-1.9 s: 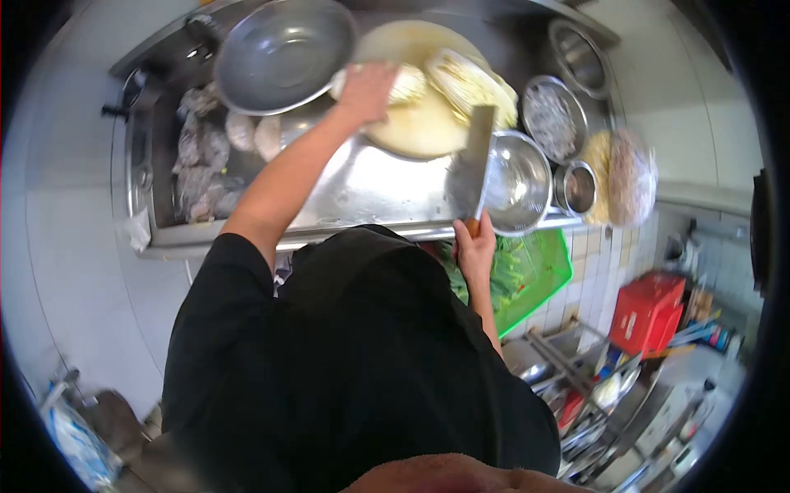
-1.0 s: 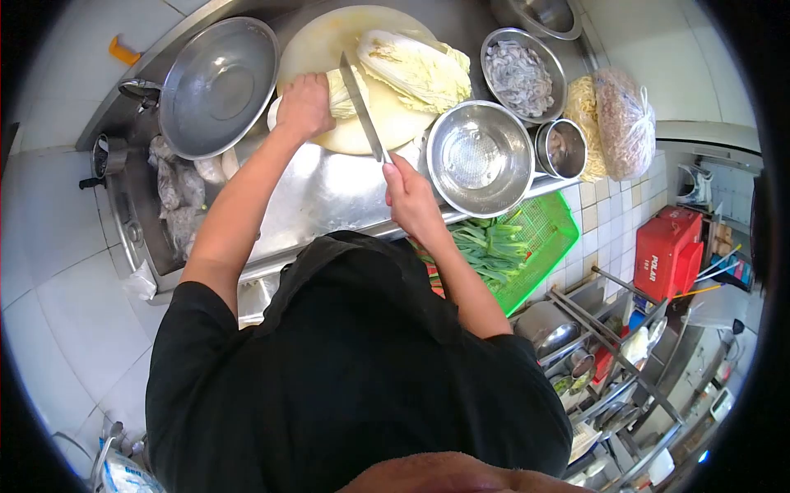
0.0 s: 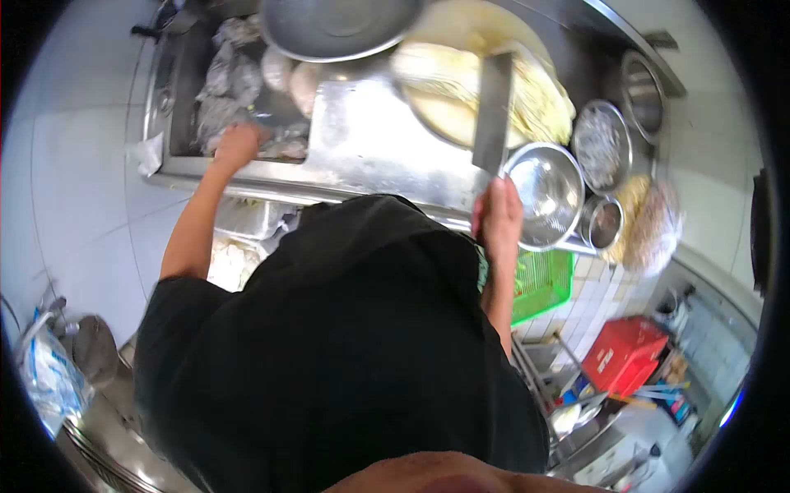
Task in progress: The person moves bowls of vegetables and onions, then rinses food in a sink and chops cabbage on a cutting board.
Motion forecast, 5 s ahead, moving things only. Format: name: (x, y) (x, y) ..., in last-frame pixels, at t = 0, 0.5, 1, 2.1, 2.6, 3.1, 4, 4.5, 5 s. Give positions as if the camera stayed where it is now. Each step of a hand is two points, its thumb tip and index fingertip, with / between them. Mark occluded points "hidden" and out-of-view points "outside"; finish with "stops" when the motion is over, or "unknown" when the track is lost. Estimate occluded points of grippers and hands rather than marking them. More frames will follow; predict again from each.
steel cleaver with wooden handle: (492, 118) (492, 122) (495, 122) (473, 77) (484, 104) (456, 78) (471, 89) (455, 77) (466, 113)
napa cabbage: (434, 71) (434, 71) (434, 71) (464, 73) (455, 72) stops
left hand: (270, 135)/(264, 123) (302, 127)/(298, 123) (284, 127)/(283, 114) (450, 78)/(459, 61) (442, 73)/(449, 59) (440, 73)/(446, 59) (444, 74)/(449, 57) (441, 74)/(448, 57) (429, 70)/(430, 55)
right hand: (500, 179)/(485, 182) (489, 189)/(476, 190) (485, 185)/(476, 176) (469, 124)/(460, 126) (485, 165)/(472, 161) (461, 126)/(455, 127) (479, 150)/(467, 149) (459, 122)/(452, 130) (473, 171)/(462, 177)

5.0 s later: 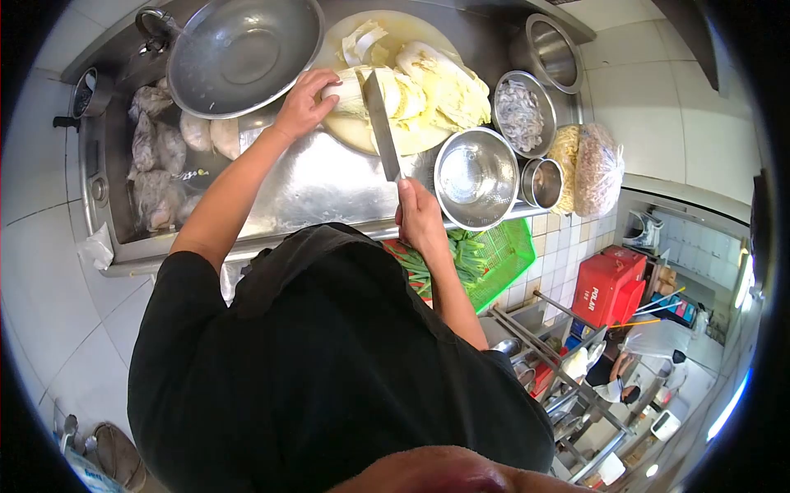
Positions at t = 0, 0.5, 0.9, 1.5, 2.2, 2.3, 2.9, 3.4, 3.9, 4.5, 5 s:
steel cleaver with wooden handle: (383, 129) (363, 114) (352, 105) (372, 143) (373, 127) (372, 127) (366, 120) (363, 135) (367, 156) (382, 162) (416, 161)
napa cabbage: (363, 92) (372, 93) (377, 94) (384, 96) (389, 94) (388, 94) (388, 94) (387, 95) (389, 95) (399, 98) (399, 98)
cabbage stem scraps: hidden hidden hidden hidden hidden hidden hidden hidden hidden (327, 111) (217, 185)
left hand: (338, 97)/(335, 82) (339, 96)/(338, 79) (342, 102)/(344, 86) (344, 117)/(344, 106) (344, 103)/(342, 92) (344, 103)/(342, 92) (344, 103)/(343, 91) (334, 101)/(327, 74) (334, 101)/(336, 84) (333, 114)/(326, 103) (218, 195)/(214, 185)
right hand: (403, 182)/(395, 189) (386, 169)/(381, 176) (368, 145)/(368, 149) (396, 181)/(392, 204) (398, 180)/(389, 191) (397, 181)/(389, 192) (386, 165)/(384, 175) (383, 179)/(375, 189) (393, 200)/(385, 213) (407, 212)/(400, 233) (431, 211)/(415, 234)

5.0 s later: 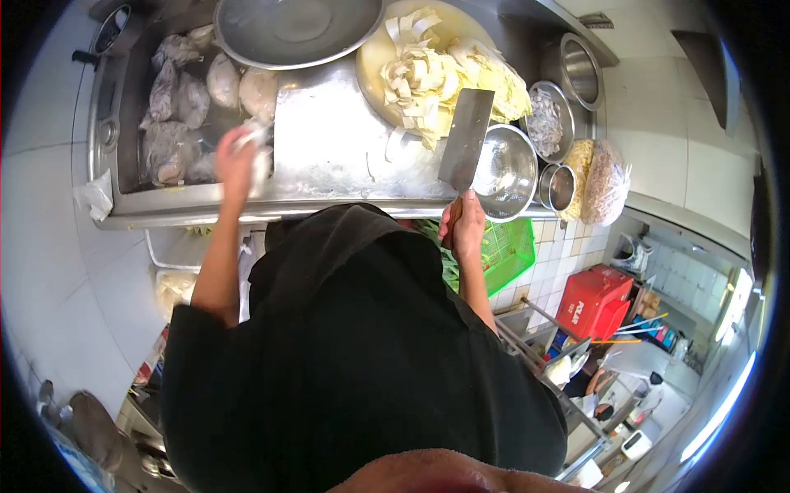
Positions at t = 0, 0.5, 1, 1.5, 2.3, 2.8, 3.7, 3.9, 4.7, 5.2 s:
steel cleaver with wooden handle: (465, 142) (431, 156) (426, 136) (425, 135) (176, 254) (415, 156) (450, 179) stops
napa cabbage: (417, 81) (417, 81) (417, 81) (417, 81) (417, 81) (417, 81) (417, 81) (444, 84) outside outside
handful of cabbage trimmings: hidden hidden (429, 71) (428, 65) (128, 254) hidden hidden hidden hidden hidden
left hand: (252, 147)/(248, 136) (258, 157)/(251, 146) (434, 83)/(428, 55) (432, 76)/(425, 53) (122, 250)/(119, 258) (289, 180)/(284, 167) (394, 108)/(399, 105) (427, 26)/(432, 20) outside (362, 106)/(364, 86)
right hand: (472, 191)/(453, 212) (442, 210)/(436, 222) (430, 179)/(425, 191) (426, 184)/(423, 193) (209, 256)/(224, 238) (413, 228)/(418, 217) (435, 219)/(450, 208) (459, 118)/(480, 116) outside (418, 122)/(420, 111)

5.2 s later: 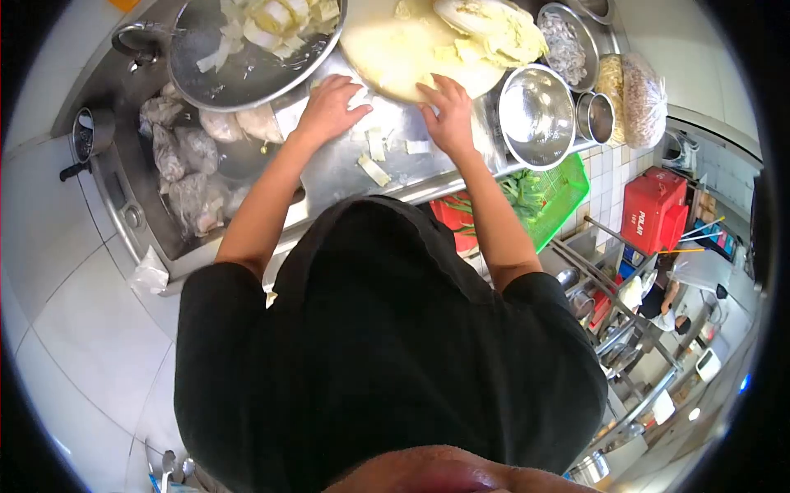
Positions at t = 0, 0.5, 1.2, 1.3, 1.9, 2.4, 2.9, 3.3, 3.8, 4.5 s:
napa cabbage: (274, 22) (274, 22) (274, 22) (274, 22) (274, 22) (274, 22) (179, 30) (223, 30) (250, 30) (250, 30)
stray white cabbage slices: (375, 158) (375, 158) (375, 158) (376, 165) (347, 59) hidden hidden hidden hidden hidden
left hand: (365, 103)/(359, 80) (354, 141)/(383, 108) (265, 65)/(237, 35) (316, 141)/(304, 114) (333, 167)/(336, 161) (231, 313)/(227, 309) (130, 67)/(134, 71) (134, 60)/(138, 67) (133, 70)/(126, 70) (462, 16)/outside
right hand: (430, 100)/(429, 86) (409, 161)/(412, 139) (340, 97)/(362, 71) (360, 168)/(366, 129) (324, 83)/(339, 55) (392, 47)/(390, 31) (214, 17)/outside (246, 28)/(243, 8) (305, 59)/(310, 42) (489, 187)/(503, 180)

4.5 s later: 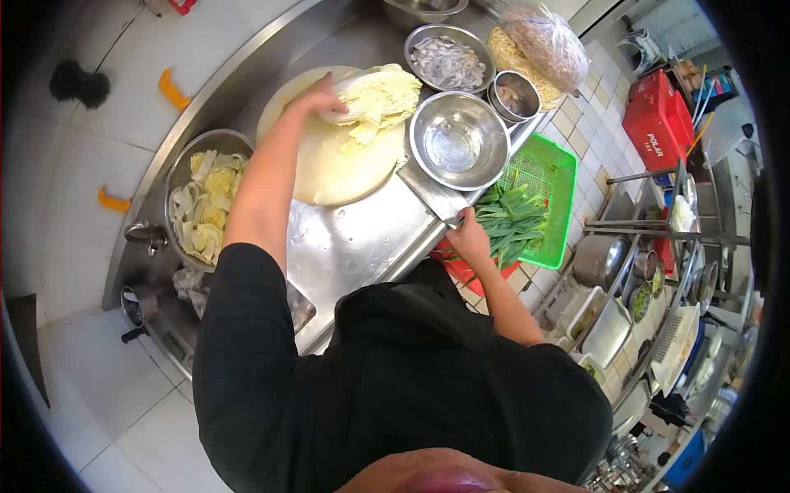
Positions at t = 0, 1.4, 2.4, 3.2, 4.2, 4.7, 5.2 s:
steel cleaver with wooden handle: (431, 194) (441, 192) (410, 141) (351, 151) (373, 164) (350, 160) (354, 158)
napa cabbage with loose leaves: (370, 96) (323, 128) (321, 135) (297, 178) (303, 153) (297, 177) (297, 177)
outer cabbage leaf: hidden hidden hidden hidden hidden (216, 300) (287, 419)
left hand: (343, 110)/(326, 73) (375, 144)/(365, 141) (317, 166)/(309, 151) (288, 357)/(285, 350) (297, 170)/(277, 165) (255, 298)/(243, 292) (294, 401)/(293, 417)
right hand: (453, 229)/(463, 215) (461, 241)/(465, 230) (426, 194)/(430, 181) (374, 191)/(377, 188) (398, 206)/(400, 206) (377, 198)/(382, 198) (382, 202)/(386, 198)

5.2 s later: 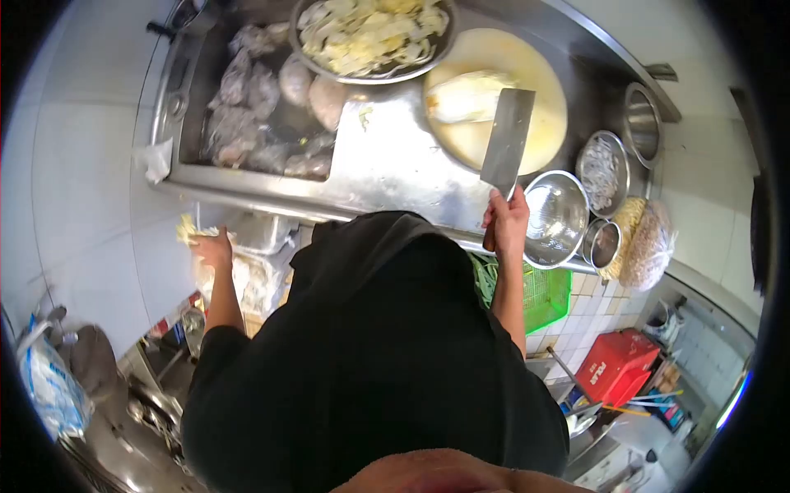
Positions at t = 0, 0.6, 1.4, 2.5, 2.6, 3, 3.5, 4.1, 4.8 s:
steel cleaver with wooden handle: (507, 142) (530, 187) (517, 157) (467, 202) (497, 169) (541, 156) (532, 151) (529, 155) (522, 139)
napa cabbage with loose leaves: (470, 97) (485, 96) (437, 94) (517, 84) (513, 94) (478, 114) (469, 114) stops
left hand: (218, 224)/(201, 235) (485, 123)/(504, 80) (444, 121)/(445, 71) (483, 106)/(524, 56) (478, 110)/(523, 70) (486, 141)/(502, 99) (481, 139)/(501, 103) (483, 140)/(503, 98) (468, 131)/(488, 94)
right hand: (494, 191)/(496, 192) (509, 233)/(506, 232) (492, 204)/(503, 192) (467, 218)/(472, 200) (483, 225)/(485, 219) (539, 207)/(517, 219) (534, 199)/(515, 217) (531, 197)/(513, 209) (523, 187)/(502, 192)

